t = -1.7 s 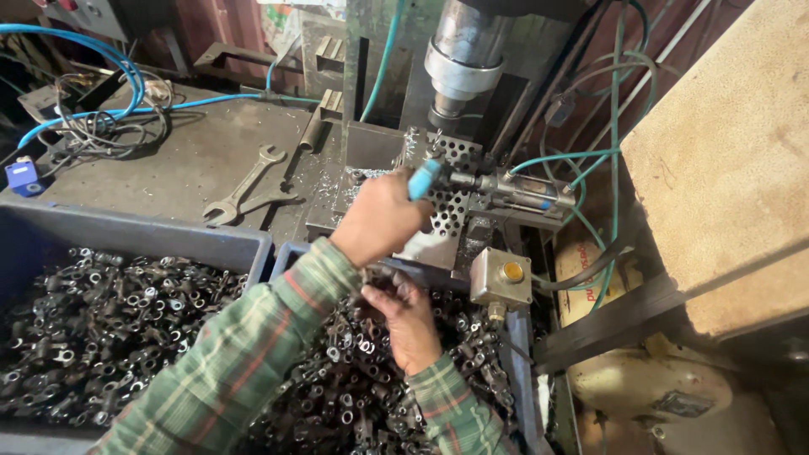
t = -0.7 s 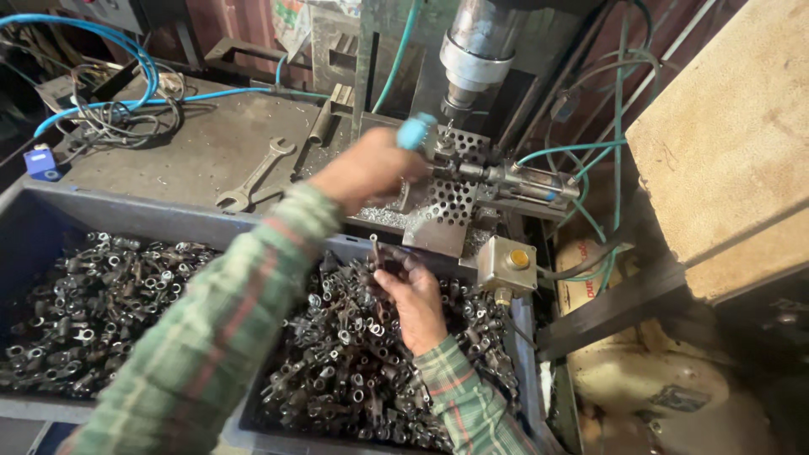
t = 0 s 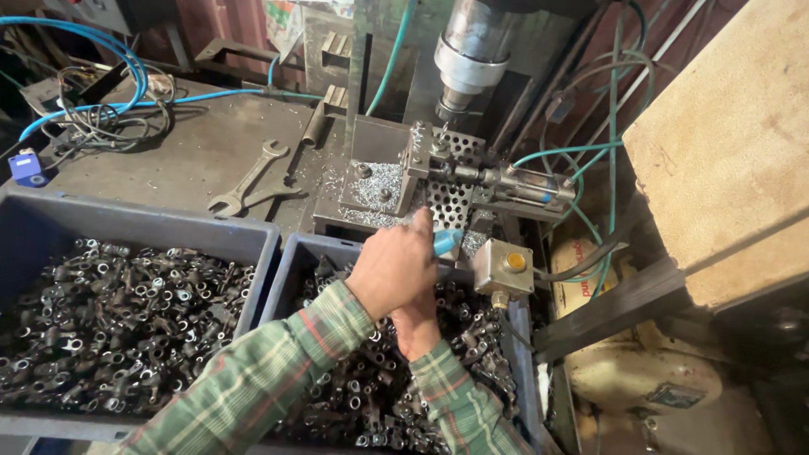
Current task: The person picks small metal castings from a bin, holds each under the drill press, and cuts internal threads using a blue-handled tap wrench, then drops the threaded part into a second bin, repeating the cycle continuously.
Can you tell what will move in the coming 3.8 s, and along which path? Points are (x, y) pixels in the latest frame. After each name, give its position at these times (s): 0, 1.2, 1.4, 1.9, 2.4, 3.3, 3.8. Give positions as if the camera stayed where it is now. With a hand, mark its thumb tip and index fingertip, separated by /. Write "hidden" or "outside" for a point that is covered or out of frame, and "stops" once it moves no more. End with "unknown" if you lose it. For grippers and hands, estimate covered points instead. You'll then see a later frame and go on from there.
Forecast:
blue-handled screwdriver: (442, 243) (191, 352) (199, 360) (207, 354) (206, 341) (181, 268) (341, 228)
small dark metal casting: hidden (451, 200) (443, 186) (440, 179) (437, 170) stops
small dark metal casting: hidden hidden hidden hidden hidden (230, 297) (373, 258)
left hand: (425, 253)/(417, 218) (172, 355)/(195, 338) (180, 362)/(197, 349) (189, 354)/(200, 349) (183, 357)/(201, 340) (214, 285)/(206, 275) (366, 244)/(359, 233)
right hand: (381, 274)/(397, 248) (448, 200)/(456, 189) (454, 176)/(459, 169) (444, 188)/(441, 183) (500, 275)/(519, 264) (341, 295)/(346, 274) (388, 274)/(380, 257)

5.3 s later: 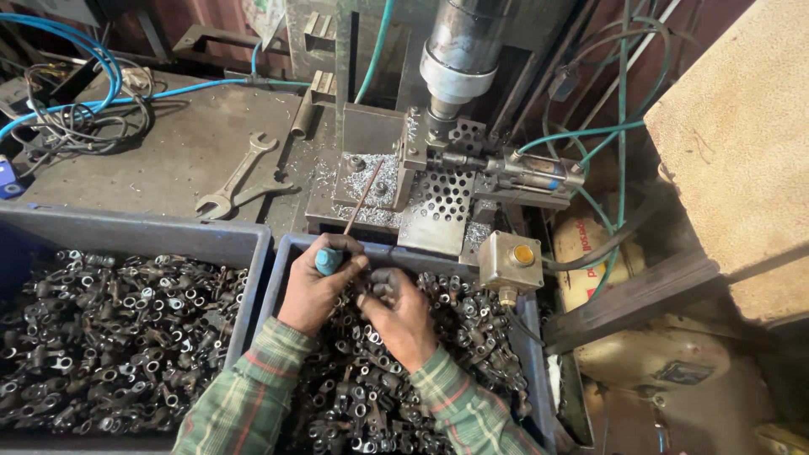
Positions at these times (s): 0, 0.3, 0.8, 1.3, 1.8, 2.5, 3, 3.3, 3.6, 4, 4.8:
blue-handled screwdriver: (340, 243) (337, 241) (330, 244) (312, 205) (424, 153) (434, 150) (345, 198) (191, 275) (203, 337) (211, 349) (214, 354)
small dark metal casting: (368, 284) (371, 289) (357, 310) (319, 343) (322, 338) (326, 332) (352, 296) (389, 251) (448, 187) (441, 167) (439, 158)
left hand: (363, 263)/(358, 252) (357, 257)/(356, 244) (349, 252)/(342, 221) (328, 208)/(327, 194) (417, 165)/(409, 156) (423, 164)/(418, 154) (357, 214)/(347, 205) (207, 282)/(201, 266) (186, 346)/(198, 330) (190, 362)/(210, 339) (192, 364)/(205, 348)
right hand: (362, 298)/(369, 282) (361, 304)/(370, 282) (349, 317)/(359, 295) (316, 357)/(314, 336) (314, 350)/(315, 325) (318, 340)/(319, 316) (341, 308)/(344, 280) (393, 262)/(393, 241) (461, 181)/(462, 172) (450, 154)/(456, 150) (452, 214)/(452, 202)

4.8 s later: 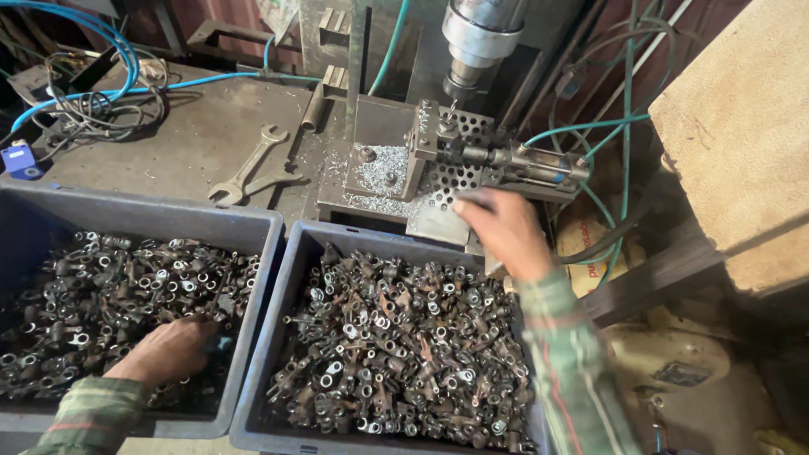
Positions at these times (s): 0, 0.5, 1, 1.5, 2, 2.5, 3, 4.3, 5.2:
blue-handled screwdriver: (221, 340) (217, 341) (183, 296) (314, 254) (345, 249) (347, 257) (346, 258) (349, 247) (459, 139)
small dark metal casting: hidden hidden hidden (357, 268) (413, 249) (391, 263) (385, 263) (375, 279) (377, 282)
left hand: (200, 349)/(213, 333) (200, 349)/(218, 327) (207, 323)/(194, 304) (350, 273)/(340, 251) (359, 261)/(362, 238) (364, 267)/(367, 249) (359, 269)/(364, 252) (366, 259)/(360, 233) (444, 159)/(433, 145)
right hand: (458, 206)/(458, 194) (496, 243)/(521, 249) (351, 313)/(363, 305) (348, 310)/(368, 255) (425, 250)/(413, 239) (397, 272)/(396, 263) (386, 279)/(388, 258) (371, 294)/(370, 278) (368, 293)/(368, 278)

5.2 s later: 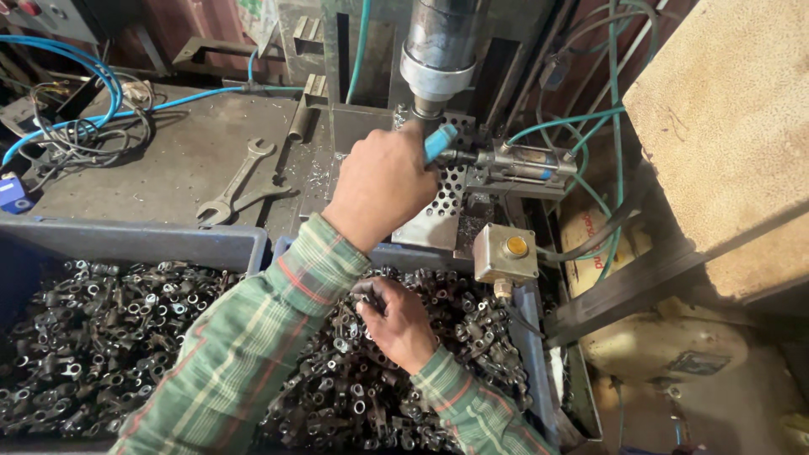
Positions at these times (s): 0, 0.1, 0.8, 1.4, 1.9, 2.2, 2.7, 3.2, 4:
blue-handled screwdriver: (437, 143) (435, 139) (388, 179) (178, 308) (227, 347) (233, 348) (229, 352) (223, 352) (223, 356)
small dark metal casting: (367, 293) (368, 295) (367, 286) (430, 210) (436, 157) (430, 152) stops
left hand: (424, 164)/(411, 150) (424, 164)/(411, 152) (402, 191)/(387, 176) (184, 331)/(178, 309) (205, 365)/(218, 349) (205, 366)/(221, 347) (204, 370)/(220, 355) (201, 372)/(219, 355) (210, 374)/(222, 353)
right hand: (360, 304)/(360, 289) (361, 304)/(359, 290) (366, 302)/(362, 276) (438, 220)/(440, 203) (449, 148)/(451, 145) (438, 159)/(439, 154) (488, 259)/(508, 227) (473, 240)/(528, 195) (419, 302)/(462, 250)

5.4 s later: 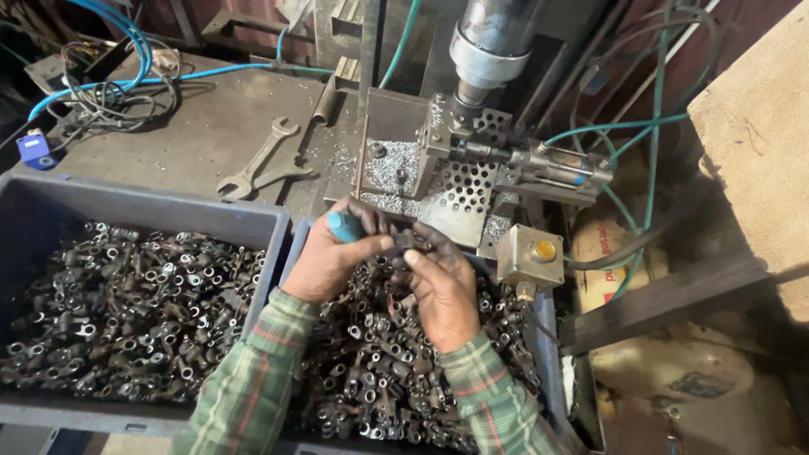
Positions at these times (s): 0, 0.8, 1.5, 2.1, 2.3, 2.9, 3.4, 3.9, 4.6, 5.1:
blue-handled screwdriver: (348, 217) (344, 222) (345, 225) (345, 224) (345, 224) (393, 160) (474, 146) (385, 151) (179, 271) (190, 271)
small dark metal casting: (402, 244) (383, 281) (373, 284) (372, 283) (372, 283) (372, 279) (386, 289) (374, 280) (472, 173) (468, 186)
left hand: (386, 244)/(367, 230) (363, 235)/(363, 194) (362, 234)/(371, 206) (360, 234)/(370, 206) (359, 235)/(369, 207) (403, 174)/(390, 170) (464, 160)/(449, 160) (398, 169)/(402, 161) (188, 296)/(184, 268) (203, 289)/(200, 270)
right hand: (413, 257)/(415, 230) (381, 287)/(375, 288) (373, 294)/(372, 280) (372, 295)/(371, 279) (371, 294)/(370, 280) (363, 292)/(368, 286) (364, 292)/(366, 282) (369, 290)/(369, 285) (467, 170)/(478, 155) (459, 190)/(461, 183)

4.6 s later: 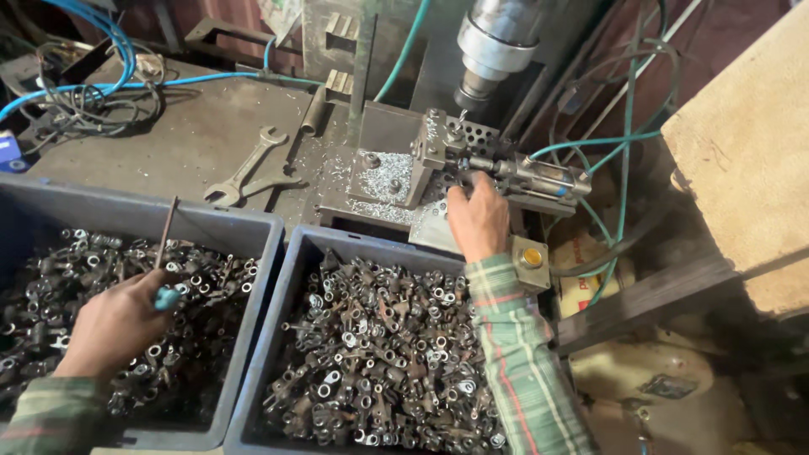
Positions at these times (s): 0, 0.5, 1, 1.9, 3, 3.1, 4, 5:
blue-handled screwdriver: (162, 281) (173, 281) (176, 279) (175, 277) (174, 275) (174, 275) (175, 275) (182, 311)
small dark metal casting: (460, 185) (455, 197) (466, 181) (486, 168) (486, 154) (483, 154) (460, 163) (456, 160)
left hand: (171, 306)/(167, 277) (186, 299)/(184, 280) (186, 297)/(183, 283) (190, 293)/(185, 279) (191, 288)/(186, 272) (191, 290)/(187, 264) (195, 288)/(189, 272) (182, 335)/(196, 311)
right hand: (455, 181)/(465, 168) (447, 200)/(448, 194) (461, 184)/(463, 173) (482, 177)/(489, 170) (495, 140)/(490, 142) (489, 142)/(488, 141) (468, 155)/(469, 160) (497, 271)/(536, 259)

